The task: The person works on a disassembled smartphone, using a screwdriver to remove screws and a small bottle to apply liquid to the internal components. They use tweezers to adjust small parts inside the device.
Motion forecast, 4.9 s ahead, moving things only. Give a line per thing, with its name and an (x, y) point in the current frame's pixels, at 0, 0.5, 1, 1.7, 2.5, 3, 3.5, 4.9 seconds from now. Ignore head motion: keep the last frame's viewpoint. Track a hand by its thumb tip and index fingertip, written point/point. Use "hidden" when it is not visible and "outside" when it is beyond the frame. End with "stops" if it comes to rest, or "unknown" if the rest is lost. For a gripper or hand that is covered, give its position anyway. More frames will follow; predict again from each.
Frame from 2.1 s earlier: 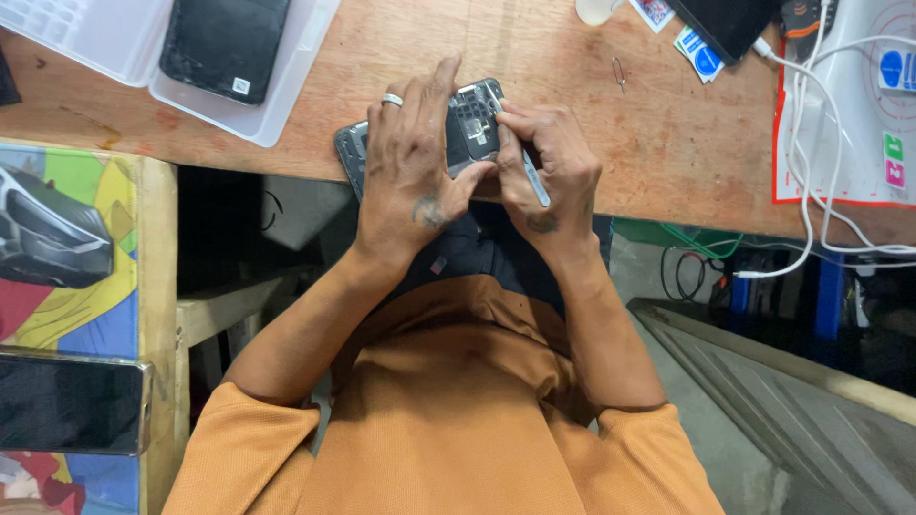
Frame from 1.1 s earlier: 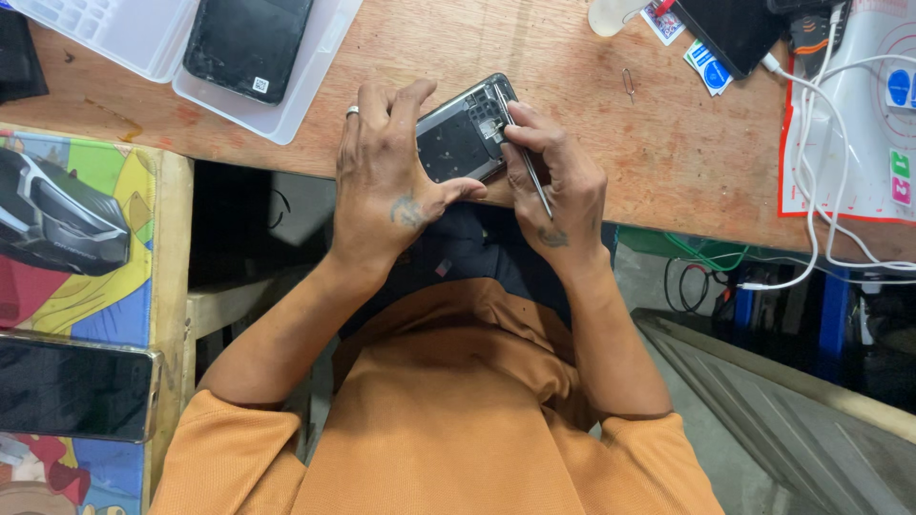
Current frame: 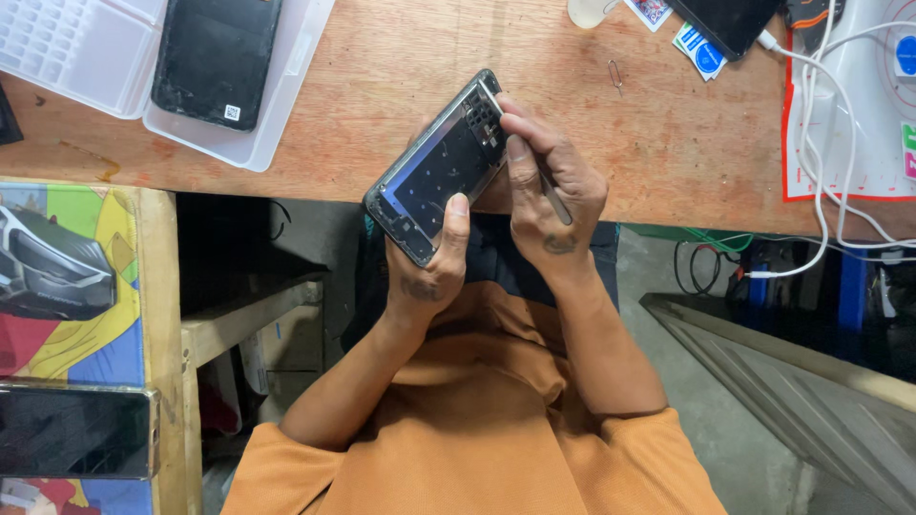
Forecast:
disassembled smartphone: (441, 166) (450, 169) (447, 169) (441, 167) (449, 175) (449, 165) (419, 150) (465, 199)
metal tweezers: (532, 160) (536, 159) (526, 162) (573, 128) (589, 97) (577, 117) (575, 173) (547, 105)
left hand: (464, 205)/(455, 183) (471, 209)/(467, 194) (470, 209)/(463, 189) (454, 200)/(450, 180) (441, 198)/(437, 158) (438, 188)/(439, 175) (408, 112)/(395, 114) (491, 146)/(473, 111)
right hand: (512, 137)/(504, 116) (522, 131)/(513, 115) (511, 134)/(505, 120) (561, 136)/(571, 80) (543, 89)/(547, 84) (544, 109)/(538, 101) (545, 171)/(541, 178) (510, 111)/(505, 106)

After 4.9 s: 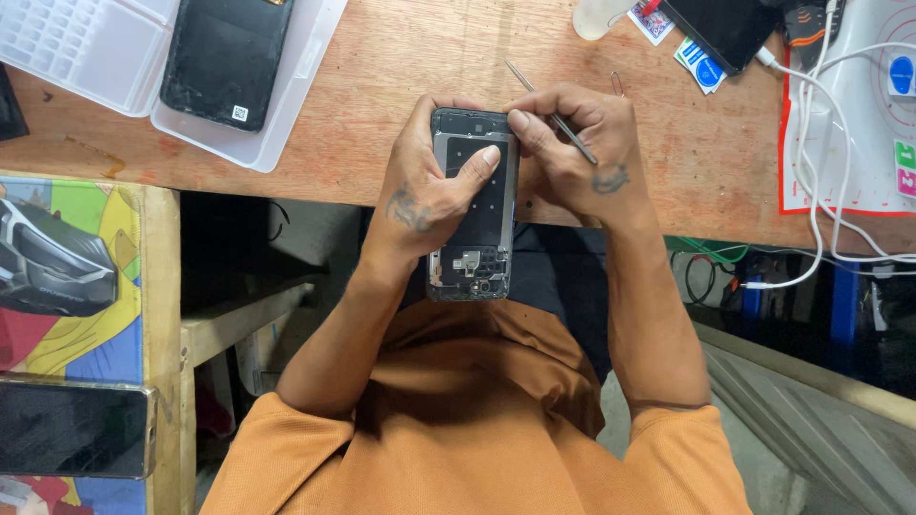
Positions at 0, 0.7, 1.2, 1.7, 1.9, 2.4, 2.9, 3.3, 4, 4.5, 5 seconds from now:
disassembled smartphone: (471, 205) (472, 205) (464, 164) (436, 123) (428, 139) (420, 164) (420, 164) (463, 177) (477, 132) (436, 135) (430, 127)
metal tweezers: (552, 113) (568, 106) (652, 130) (637, 125) (637, 125) (637, 125) (637, 125) (637, 125) (637, 125) (637, 125) hidden
red-capped precision screwdriver: (650, 7) (650, 7) (650, 7) (650, 7) (650, 7) (650, 7) (650, 7) (650, 7) (632, 10) (799, 85) (567, 44)
left hand: (496, 153)/(478, 118) (497, 153)/(482, 123) (491, 99)/(454, 53) (460, 58)/(416, 12) (456, 75)/(415, 10) (456, 114)/(427, 70) (453, 91)/(422, 42) (460, 110)/(452, 76) (527, 185)/(459, 79) (487, 186)/(462, 95) (520, 172)/(491, 104)
right hand: (514, 118)/(509, 113) (532, 86)/(540, 105) (638, 159)/(618, 124) (495, 59)/(487, 24) outside outside outside (575, 179)/(573, 167) (621, 24)/(650, 22) (806, 89)/(838, 94) (559, 44)/outside

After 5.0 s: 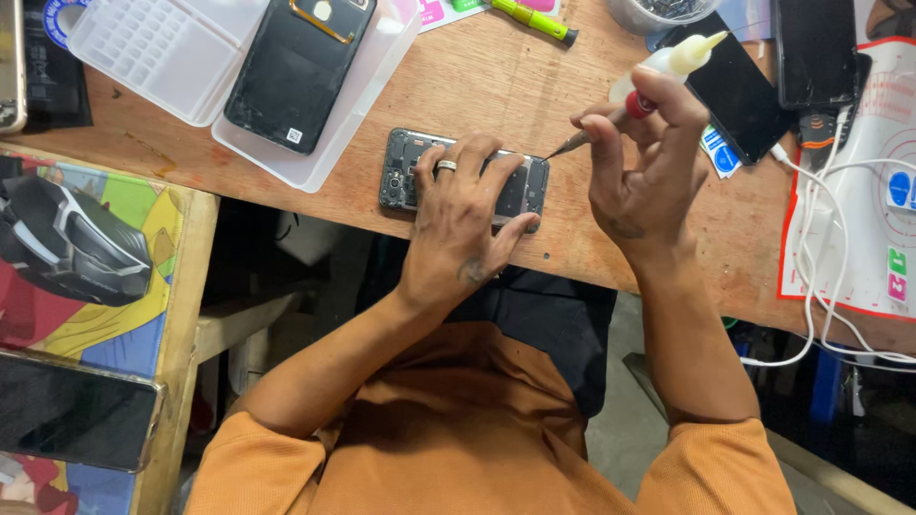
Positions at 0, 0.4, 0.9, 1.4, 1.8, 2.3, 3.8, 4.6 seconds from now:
red-capped precision screwdriver: (601, 127) (576, 124) (572, 125) (567, 128) (570, 129) (581, 133) (579, 139) (581, 142)
left hand: (535, 225)/(518, 160) (533, 223)/(514, 159) (535, 224)/(515, 161) (537, 223)/(515, 160) (539, 223)/(516, 159) (538, 222)/(515, 161) (537, 221)/(519, 161) (540, 187)/(527, 150)
right hand: (590, 122)/(644, 79) (566, 119)/(607, 80) (569, 119)/(609, 81) (546, 120)/(594, 89) (563, 111)/(613, 75) (588, 120)/(644, 76) (545, 157)/(563, 110) (551, 155)/(581, 99)

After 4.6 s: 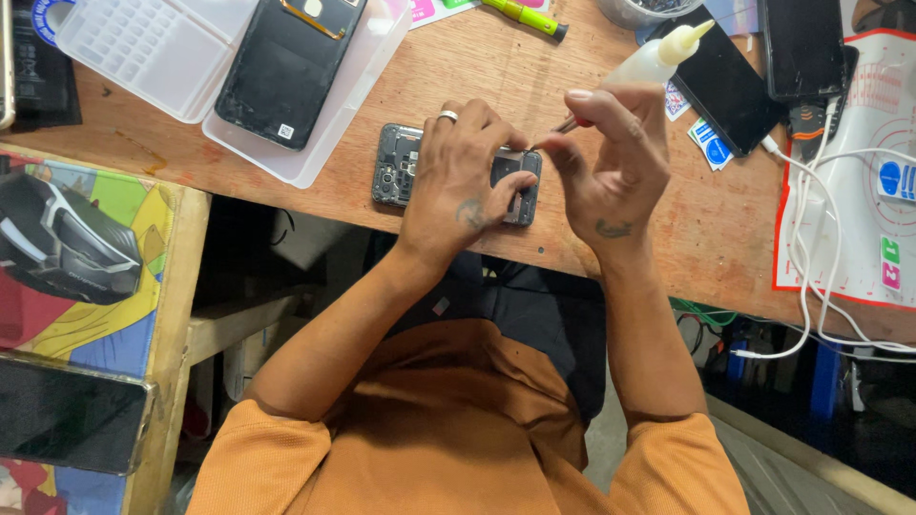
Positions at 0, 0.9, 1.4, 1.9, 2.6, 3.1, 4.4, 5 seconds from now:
red-capped precision screwdriver: (570, 124) (572, 116) (570, 118) (570, 109) (587, 105) (606, 104) (590, 116) (591, 117)
black phone back cover: (291, 60) (291, 60) (291, 60) (291, 60) (291, 60) (291, 60) (291, 60) (323, 48)
left hand: (534, 179)/(520, 142) (530, 177)/(514, 141) (532, 169)/(514, 143) (531, 162)/(522, 136) (534, 134)/(519, 133) (312, 32)/(305, 23) (444, 96)/(424, 62) (336, 55)/(294, 12)
right hand: (544, 145)/(573, 89) (571, 127)/(593, 72) (542, 138)/(578, 76) (568, 119)/(598, 67) (595, 100)/(641, 63) (609, 98)/(663, 63) (588, 108)/(633, 64) (587, 111)/(635, 68)

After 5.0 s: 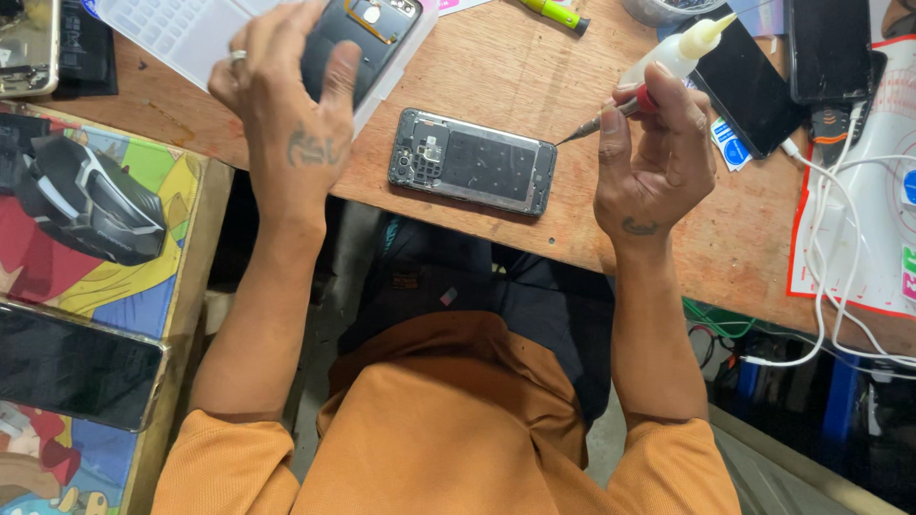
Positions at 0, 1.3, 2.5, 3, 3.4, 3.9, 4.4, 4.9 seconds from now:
red-capped precision screwdriver: (608, 117) (599, 106) (589, 112) (584, 116) (592, 110) (590, 107) (594, 104) (603, 104)
left hand: (362, 49)/(324, 8) (552, 191)/(546, 120) (553, 150)/(547, 136) (549, 146)/(546, 126) (531, 128)/(546, 116) (532, 129)/(547, 116) (530, 130)/(549, 113) (550, 148)/(551, 118)
right hand: (605, 111)/(653, 69) (588, 99)/(637, 53) (582, 122)/(608, 68) (561, 119)/(598, 69) (582, 102)/(613, 58) (579, 115)/(614, 62) (576, 104)/(618, 54) (594, 105)/(647, 52)

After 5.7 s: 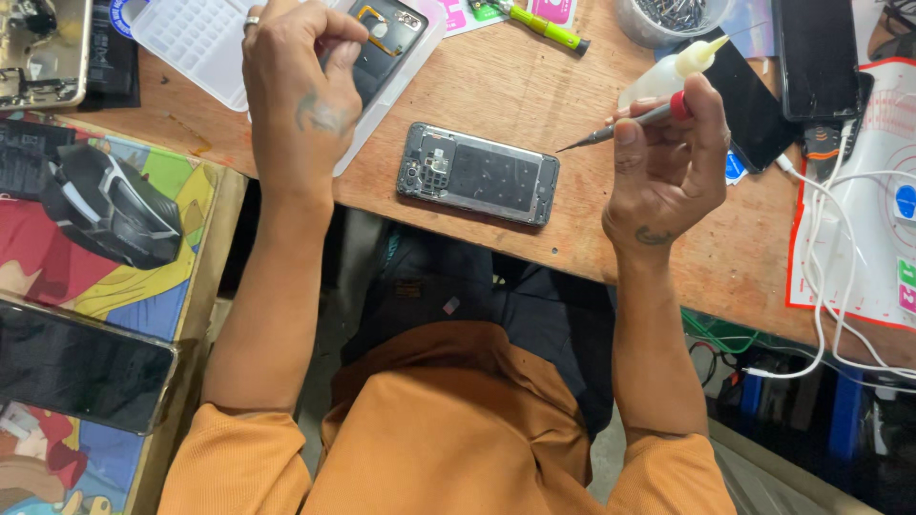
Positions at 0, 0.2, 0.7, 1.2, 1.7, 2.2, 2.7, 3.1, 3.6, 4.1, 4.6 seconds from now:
red-capped precision screwdriver: (624, 126) (621, 128) (589, 135) (569, 143) (568, 145) (563, 150) (562, 152) (568, 147) (570, 148) (573, 137) (581, 137)
left hand: (357, 43)/(359, 38) (349, 45)/(354, 35) (538, 233)/(537, 154) (545, 234)/(531, 137) (545, 233)/(533, 139) (543, 232)/(537, 145) (537, 199)/(533, 176) (537, 200)/(532, 175) (534, 199)/(529, 165) (534, 198)/(530, 165) (525, 182)/(530, 165)
right hand: (624, 124)/(693, 89) (619, 124)/(689, 87) (584, 134)/(635, 84) (561, 140)/(590, 99) (546, 152)/(579, 111) (551, 162)/(573, 118) (553, 158)/(572, 118) (571, 149)/(583, 109) (558, 165)/(583, 112) (570, 149)/(605, 93) (582, 138)/(614, 96)

